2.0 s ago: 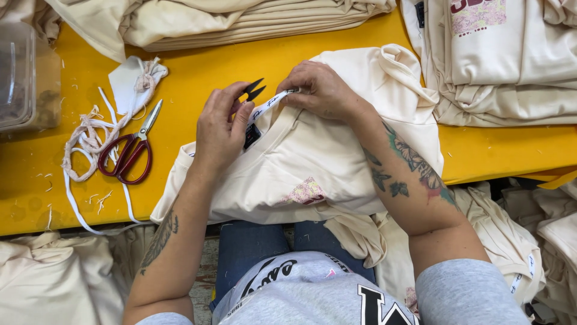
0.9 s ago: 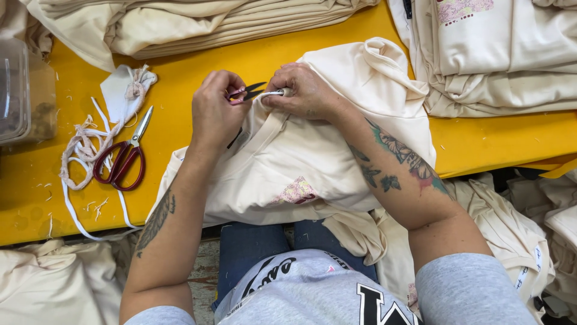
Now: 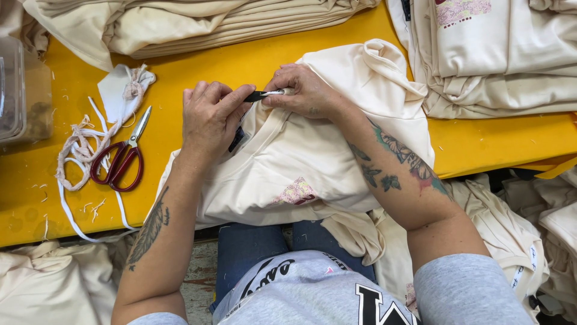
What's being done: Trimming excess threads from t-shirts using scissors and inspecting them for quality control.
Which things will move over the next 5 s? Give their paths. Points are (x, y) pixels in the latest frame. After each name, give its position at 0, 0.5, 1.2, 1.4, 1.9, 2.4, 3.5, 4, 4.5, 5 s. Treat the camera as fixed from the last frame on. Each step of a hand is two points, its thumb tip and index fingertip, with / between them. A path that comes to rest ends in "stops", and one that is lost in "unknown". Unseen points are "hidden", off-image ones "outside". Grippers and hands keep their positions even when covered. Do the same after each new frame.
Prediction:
pink thread snips: (251, 97) (245, 96) (252, 97) (248, 94) (252, 98) (245, 95) (248, 99) (260, 101) (267, 107) (149, 113)
left hand: (251, 102)/(255, 88) (243, 100)/(248, 86) (248, 103)/(254, 88) (243, 99)/(250, 84) (247, 104)/(254, 88) (242, 101)/(248, 87) (252, 100)/(252, 91) (253, 99)/(250, 95) (256, 105)/(260, 99) (156, 112)/(150, 107)
right hand: (263, 102)/(262, 98) (263, 101)/(261, 97) (262, 102)/(259, 97) (262, 102)/(258, 96) (263, 103)/(258, 96) (262, 103)/(258, 97) (266, 98)/(264, 92) (266, 99)/(267, 94) (269, 99)/(266, 94) (267, 73)/(263, 91)

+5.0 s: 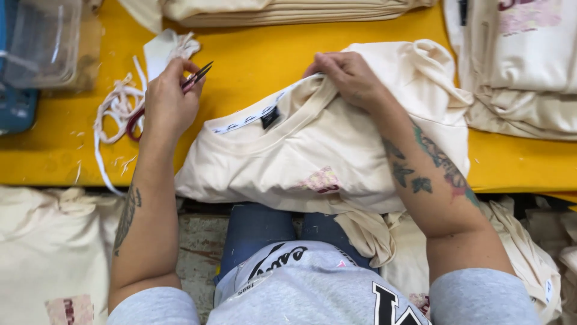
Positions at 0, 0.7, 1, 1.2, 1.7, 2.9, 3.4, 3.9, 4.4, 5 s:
cream FUBU t-shirt: (329, 144) (312, 155) (316, 124) (318, 110) (339, 123) (296, 122) (289, 117) (294, 126) (289, 129) (276, 127)
pink thread snips: (194, 79) (160, 180) (151, 142) (148, 129) (138, 83) hidden (136, 122) stops
left hand: (200, 80)/(195, 74) (169, 201)/(164, 198) unknown
right hand: (316, 57)/(306, 75) (359, 90)/(373, 83) unknown

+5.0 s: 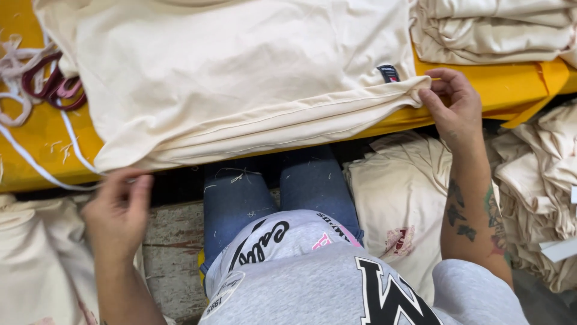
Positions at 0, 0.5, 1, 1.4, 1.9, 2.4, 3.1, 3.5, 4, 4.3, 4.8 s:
cream FUBU t-shirt: (239, 72) (245, 77) (243, 78) (242, 78) (243, 79) (243, 84) (243, 62) (252, 4) (241, 20) (238, 29) (235, 29)
red-handled scissors: (52, 79) (52, 79) (52, 79) (52, 79) (52, 79) (52, 79) (52, 79) (52, 79) (17, 62) outside (162, 97)
left hand: (152, 181)/(147, 176) (92, 152)/(79, 151) (88, 164)/(80, 160) (75, 161)/(70, 153) (115, 166)/(104, 152) (102, 166)/(96, 156) (70, 138)/(72, 137) unknown
right hand: (421, 89)/(428, 75) (437, 80)/(445, 74) (427, 97)/(428, 93) (431, 93)/(429, 96) (332, 151)/(348, 103) (343, 157)/(359, 130) (330, 127)/(340, 118) (286, 78)/(288, 72) (276, 82)/(284, 84) (264, 107)/(256, 81) (205, 81)/(199, 79)

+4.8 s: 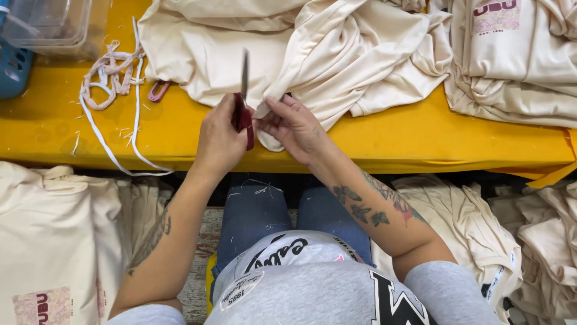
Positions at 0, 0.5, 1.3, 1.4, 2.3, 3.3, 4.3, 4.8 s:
red-handled scissors: (243, 107) (229, 107) (241, 99) (241, 99) (241, 98) (205, 78) (121, 69) (115, 80)
left hand: (259, 123)/(246, 115) (236, 124)/(221, 116) (228, 120)/(230, 90) (229, 119)/(231, 89) (228, 119)/(232, 94) (209, 97)/(199, 74) (138, 79)/(124, 66) unknown
right hand: (268, 100)/(263, 98) (294, 64)/(289, 63) (275, 81)/(279, 72) (275, 82)/(279, 72) (276, 81)/(279, 73) (282, 76)/(284, 67) (290, 73)/(286, 65) (289, 74)/(284, 67)

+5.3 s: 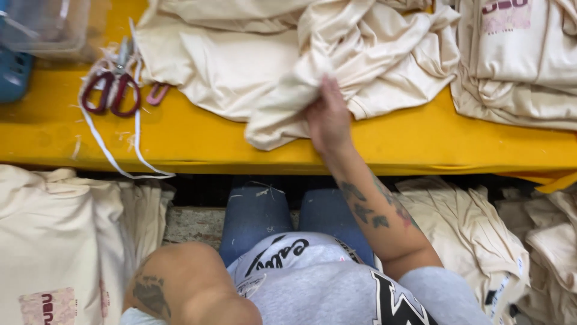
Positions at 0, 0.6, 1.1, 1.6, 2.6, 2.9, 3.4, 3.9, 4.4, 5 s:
cream FUBU t-shirt: (302, 63) (334, 89) (384, 58) (335, 104) (332, 98) (331, 104) (329, 108) (331, 111) (319, 116) (310, 120)
left hand: (284, 301)/(284, 305) (366, 44)/(351, 44) (227, 25)/(256, 29) (199, 95)/(201, 76) (196, 81)/(201, 72) (178, 69)/(186, 55) (145, 67)/(158, 53) (198, 85)/(182, 50) (266, 49)/(256, 33) (300, 67)/(300, 61)
right hand: (327, 76)/(315, 63) (433, 174)/(450, 160) unknown

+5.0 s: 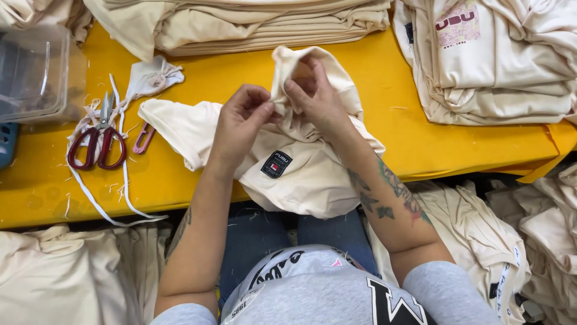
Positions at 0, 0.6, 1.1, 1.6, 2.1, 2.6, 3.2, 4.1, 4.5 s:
cream FUBU t-shirt: (288, 149) (289, 145) (290, 146) (305, 144) (329, 148) (264, 131) (258, 135) (260, 135) (252, 133)
left hand: (270, 103)/(270, 97) (230, 107)/(229, 104) (237, 113)/(232, 108) (209, 139)/(178, 125) (48, 110)/(38, 117) (321, 162)/(324, 133) (321, 173)/(319, 172) (328, 174)/(320, 170) (302, 102)/(305, 95)
right hand: (283, 87)/(296, 63) (346, 88)/(314, 89) (341, 102)/(335, 88) (415, 114)/(411, 96) unknown

